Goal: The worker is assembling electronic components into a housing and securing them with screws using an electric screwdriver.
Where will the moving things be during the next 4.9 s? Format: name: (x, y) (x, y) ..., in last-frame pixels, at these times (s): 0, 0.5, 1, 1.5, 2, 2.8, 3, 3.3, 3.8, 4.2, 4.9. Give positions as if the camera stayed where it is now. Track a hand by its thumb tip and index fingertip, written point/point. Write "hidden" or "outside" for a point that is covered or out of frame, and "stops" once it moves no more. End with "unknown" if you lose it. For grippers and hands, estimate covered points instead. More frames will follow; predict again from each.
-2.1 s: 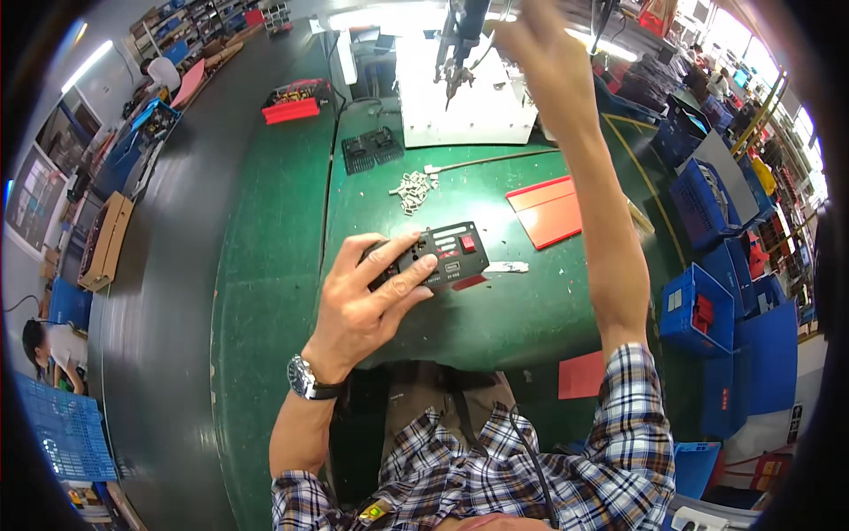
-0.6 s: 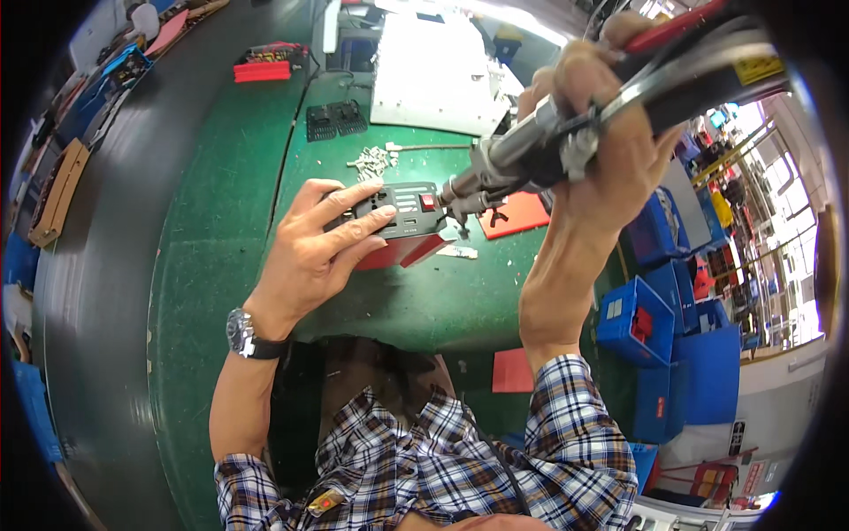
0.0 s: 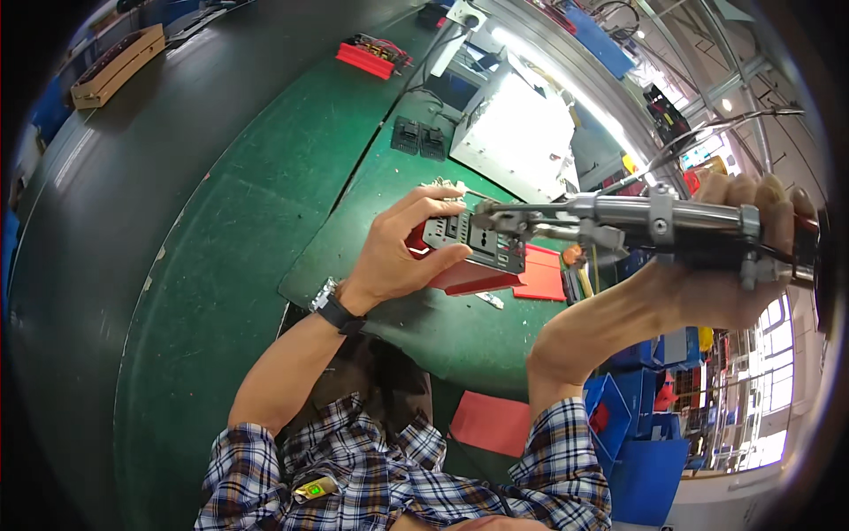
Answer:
electric screwdriver: (670, 228) (622, 177) (618, 186) (604, 183) (657, 173) hidden hidden hidden hidden hidden hidden
red power inverter: (471, 252) (471, 256) (470, 258) (470, 255) (477, 259) (307, 194) hidden hidden hidden hidden hidden
left hand: (465, 252)/(460, 209) (463, 253)/(446, 221) (467, 255)/(455, 205) (466, 257)/(447, 218) (458, 262)/(454, 192) (243, 157)/(220, 124) (159, 182)/(145, 149) (160, 201)/(164, 161) (272, 296)/(287, 259) (327, 300)/(357, 270) (315, 296)/(360, 261)
right hand: (783, 254)/(766, 189) (660, 123)/(663, 87) (667, 128)/(678, 94) (653, 135)/(642, 91) (689, 143)/(697, 145) (650, 254)/(671, 243) (611, 355)/(623, 350) (587, 472)/(591, 470) (546, 528)/(544, 529) outside outside

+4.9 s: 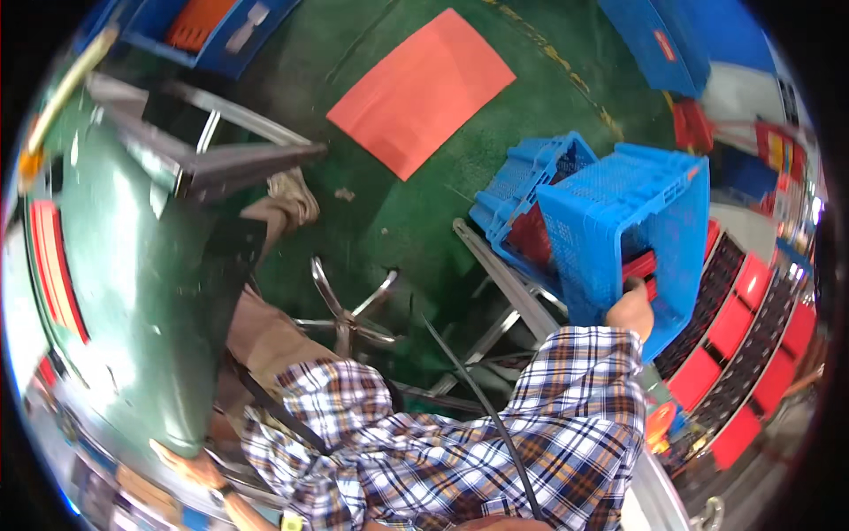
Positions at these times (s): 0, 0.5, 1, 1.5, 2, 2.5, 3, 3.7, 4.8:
red power inverter: (639, 272) (631, 289) (752, 224) (109, 352) (136, 459) (136, 474) (141, 484) (141, 482) (139, 490)
left hand: (184, 443)/(149, 442) (190, 433)/(156, 429) (188, 435)/(144, 419) (84, 424)/(89, 373) (153, 518)/(118, 472) (149, 523)/(125, 488) stops
right hand: (630, 290)/(628, 284) (652, 304)/(653, 293) (762, 219)/(759, 226) (136, 419)/(146, 390) (105, 465)/(98, 423) (115, 475)/(103, 457) unknown

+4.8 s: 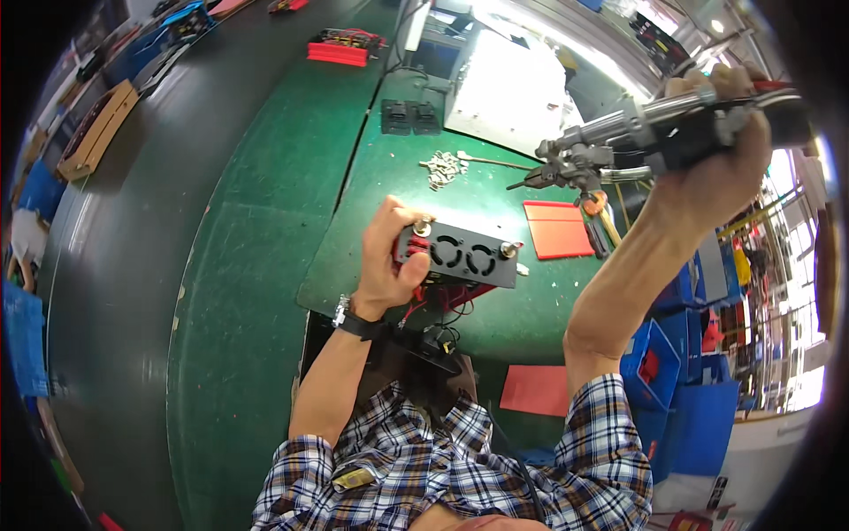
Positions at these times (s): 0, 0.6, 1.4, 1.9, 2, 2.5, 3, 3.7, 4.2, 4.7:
electric screwdriver: (670, 135) (558, 99) (566, 106) (565, 77) (592, 67) (572, 77) stops
red power inverter: (458, 263) (457, 264) (458, 266) (457, 261) (455, 261) (426, 252) (426, 322) (425, 274) (430, 289) (434, 297)
flat metal blade: (523, 269) (523, 269) (523, 269) (523, 269) (523, 269) (523, 269) (523, 269) (503, 247) hidden hidden
left hand: (432, 255)/(424, 219) (445, 264)/(426, 229) (444, 265)/(430, 225) (444, 254)/(412, 183) (440, 252)/(410, 183) (389, 220)/(375, 167) (382, 373)/(387, 350) (391, 257)/(385, 224) (405, 312)/(402, 276) (409, 330)/(405, 293)
right hand: (747, 124)/(718, 70) (585, 40)/(571, 5) (597, 37)/(560, 9) (564, 29)/(563, 9) (612, 19)/(609, 12) (436, 267)/(447, 231) (452, 283)/(423, 295) (515, 263)/(510, 250) (496, 312)/(499, 297) (503, 327)/(504, 311)

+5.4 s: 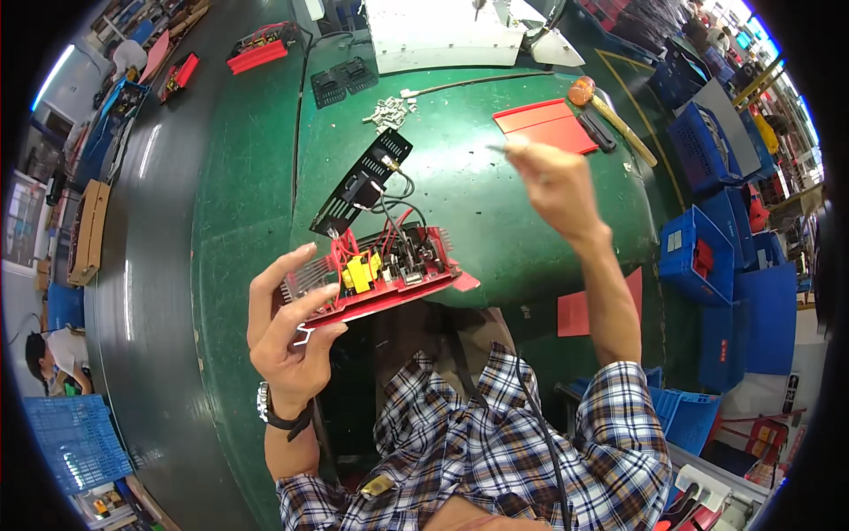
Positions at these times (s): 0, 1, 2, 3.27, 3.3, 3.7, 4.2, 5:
red power inverter: (378, 272) (366, 257) (356, 277) (373, 266) (375, 264) (370, 259) (422, 262) (378, 290)
flat metal blade: (497, 147) (503, 195) stops
left hand: (354, 321)/(333, 288) (330, 295)/(319, 273) (364, 310)/(344, 279) (358, 293)/(313, 256) (360, 292)/(294, 247) (375, 307)/(320, 229) (394, 301)/(367, 257) (380, 317)/(341, 266)
right hand: (511, 171)/(504, 160) (419, 112)/(417, 107) (442, 277)/(416, 260) (339, 183)/(345, 178) (385, 190)/(371, 186) (469, 236)/(344, 170) (463, 284)/(415, 186) (456, 332)/(385, 231)

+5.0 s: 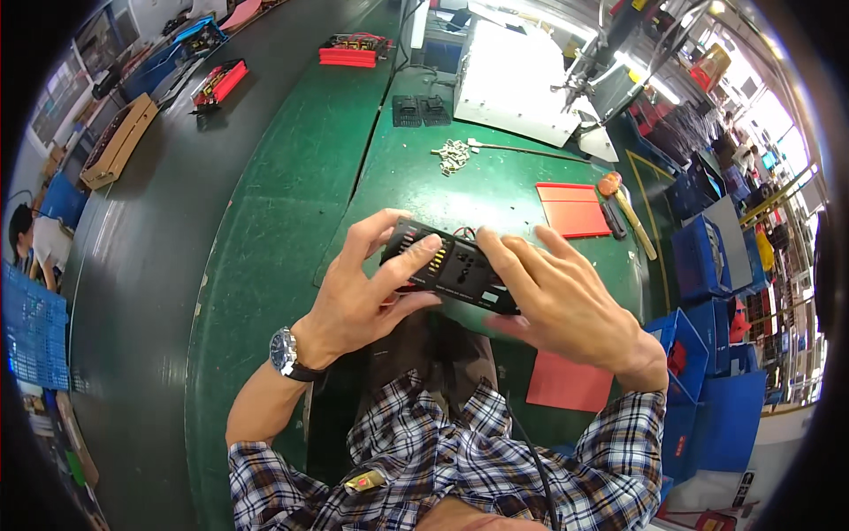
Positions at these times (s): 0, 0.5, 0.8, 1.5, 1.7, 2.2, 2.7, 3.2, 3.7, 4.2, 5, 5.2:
electric screwdriver: (604, 46) (604, 46) (604, 46) (604, 46) (604, 46) (604, 46) (604, 46) (587, 30) (672, 135) (662, 133) (683, 124) (681, 125)
red power inverter: (448, 272) (447, 247) (445, 246) (452, 236) (455, 236) (458, 213) (467, 192) (486, 208) (476, 200) (485, 204) (488, 208) (468, 211)
left hand: (432, 301)/(435, 240) (435, 295)/(382, 190) (435, 292)/(391, 197) (432, 287)/(420, 209) (432, 285)/(432, 217) (428, 270)/(431, 212) (433, 247)/(425, 208) (422, 254)/(423, 224) (434, 251)/(429, 215) (433, 253)/(428, 218) (437, 251)/(431, 219) (440, 246)/(432, 210)
right hand: (493, 329)/(479, 224) (498, 285)/(460, 197) (500, 283)/(458, 197) (500, 273)/(459, 190) (502, 273)/(467, 189) (491, 259)/(473, 181) (483, 249)/(463, 175) (574, 8)/(570, 5) (751, 125)/(712, 64) (686, 59)/(695, 40) (674, 84)/(667, 38) (745, 90)/(730, 59)

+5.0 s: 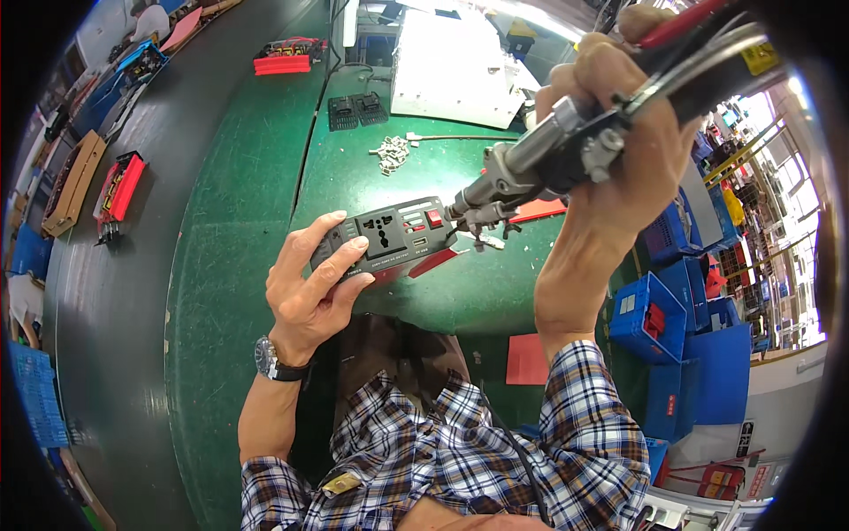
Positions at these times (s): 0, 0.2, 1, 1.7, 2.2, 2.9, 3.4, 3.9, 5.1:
electric screwdriver: (610, 117) (611, 111) (356, 163) (360, 155) (586, 47) (554, 51) (565, 57) outside (508, 25)
red power inverter: (387, 242) (372, 244) (348, 268) (361, 273) (284, 288) (144, 507) stops
red power inverter: (121, 190) (121, 190) (121, 190) (121, 190) (121, 190) (121, 190) (74, 263) (108, 278) (372, 269)
left hand: (364, 272)/(351, 242) (366, 265)/(351, 232) (359, 260)/(328, 228) (365, 264)/(327, 217) (308, 281)/(270, 254) (110, 374)/(94, 375) (104, 284)/(93, 280) (136, 269)/(129, 274) (433, 293)/(407, 235)
right hand: (598, 68)/(589, 10) (696, 63)/(676, 27) (274, 56)/outside (294, 81)/outside (603, 0)/outside (549, 38)/(555, 41) (566, 55)/(569, 51) (329, 242)/(320, 232) outside

